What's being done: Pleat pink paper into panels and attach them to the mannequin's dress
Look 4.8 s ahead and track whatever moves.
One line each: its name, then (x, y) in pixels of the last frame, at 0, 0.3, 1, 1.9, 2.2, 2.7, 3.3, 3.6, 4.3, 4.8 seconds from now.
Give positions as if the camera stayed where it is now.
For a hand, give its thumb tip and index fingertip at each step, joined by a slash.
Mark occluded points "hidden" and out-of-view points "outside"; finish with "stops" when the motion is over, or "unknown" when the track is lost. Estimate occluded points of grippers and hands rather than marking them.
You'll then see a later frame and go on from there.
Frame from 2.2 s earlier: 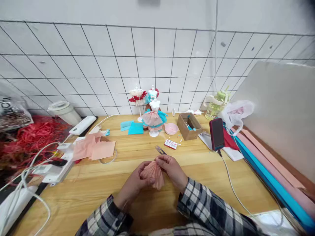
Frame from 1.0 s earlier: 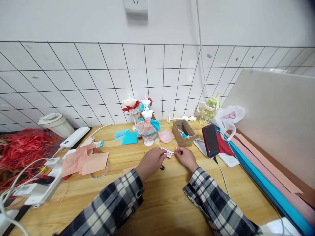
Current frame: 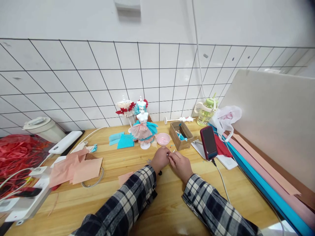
small white tape strip: (169, 153) (166, 144) (145, 178) (138, 177) (140, 175) (146, 181) stops
left hand: (169, 156)/(171, 157) (167, 148)/(168, 144) (147, 175)/(148, 180) (142, 175)/(144, 178) (142, 175)/(144, 176) (146, 182)/(148, 188) (146, 182)/(148, 187) (146, 182)/(148, 186) (148, 183)/(152, 180) (147, 182)/(150, 183)
right hand: (170, 157)/(169, 157) (177, 152)/(175, 146) (158, 183)/(146, 175) (150, 187)/(142, 174) (148, 186)/(148, 167) (149, 179)/(151, 179) (151, 178)/(152, 178) (150, 179)/(150, 178) (154, 179)/(153, 179) (151, 182)/(149, 183)

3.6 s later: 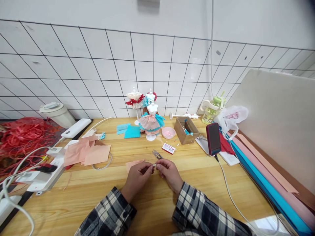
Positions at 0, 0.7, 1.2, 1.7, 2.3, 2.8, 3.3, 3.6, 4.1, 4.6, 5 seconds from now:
right hand: (157, 165)/(156, 165) (160, 166)/(158, 166) (157, 169)/(155, 169) (157, 169)/(154, 168) (157, 169)/(155, 167) (156, 170)/(154, 170) (157, 171)/(155, 172) (156, 170)/(154, 168) (157, 171)/(156, 172) (158, 171)/(158, 173) (158, 169)/(156, 170)

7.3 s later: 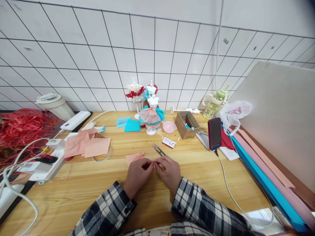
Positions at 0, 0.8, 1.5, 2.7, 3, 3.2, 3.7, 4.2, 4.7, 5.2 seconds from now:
small white tape strip: (154, 163) (154, 164) (158, 161) (248, 179) stops
left hand: (152, 164)/(153, 166) (152, 166)/(152, 169) (152, 166)/(153, 169) (148, 170)/(151, 170) (149, 170)/(153, 170) (150, 170)/(152, 171) (149, 169)/(152, 169) stops
right hand: (156, 163)/(153, 163) (156, 165)/(154, 165) (158, 162)/(161, 162) (153, 166)/(151, 165) (153, 167)/(152, 166) (153, 166)/(153, 167) (154, 164)/(153, 163) (158, 159)/(155, 160) (154, 166)/(154, 165) (157, 164)/(156, 165)

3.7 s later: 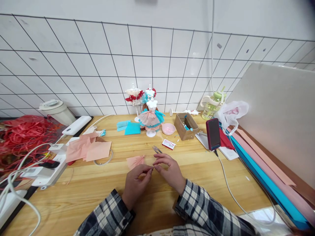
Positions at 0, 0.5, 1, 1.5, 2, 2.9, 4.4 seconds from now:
pleated pink paper panel: (135, 161) (135, 161) (135, 161) (135, 161) (135, 161) (135, 161) (153, 180)

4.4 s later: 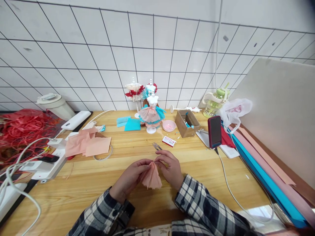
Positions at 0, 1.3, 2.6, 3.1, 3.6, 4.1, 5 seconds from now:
pleated pink paper panel: (152, 176) (149, 174) (149, 180) (151, 176) (151, 166) (152, 173) (164, 160)
left hand: (153, 167)/(154, 164) (154, 167)/(154, 167) (155, 169)/(155, 169) (151, 165)/(151, 162) (151, 166)/(147, 159) (153, 164)/(151, 159) (166, 156)/(164, 156)
right hand: (157, 161)/(155, 162) (155, 165)/(154, 158) (153, 166)/(153, 165) (156, 168)/(151, 159) (154, 161)/(157, 161) (152, 164)/(153, 161) (167, 153)/(165, 152)

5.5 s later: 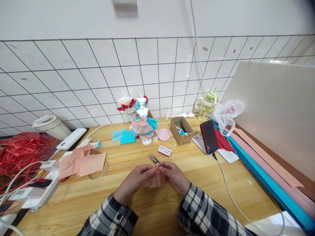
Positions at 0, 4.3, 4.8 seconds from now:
pleated pink paper panel: (156, 177) (128, 159) (124, 160)
small mannequin with pink and blue dress: (144, 126) (136, 147) (131, 149)
left hand: (155, 170)/(156, 174) (136, 157)/(138, 151) unknown
right hand: (159, 168)/(157, 167) (130, 149)/(129, 135) (135, 169)/(127, 163)

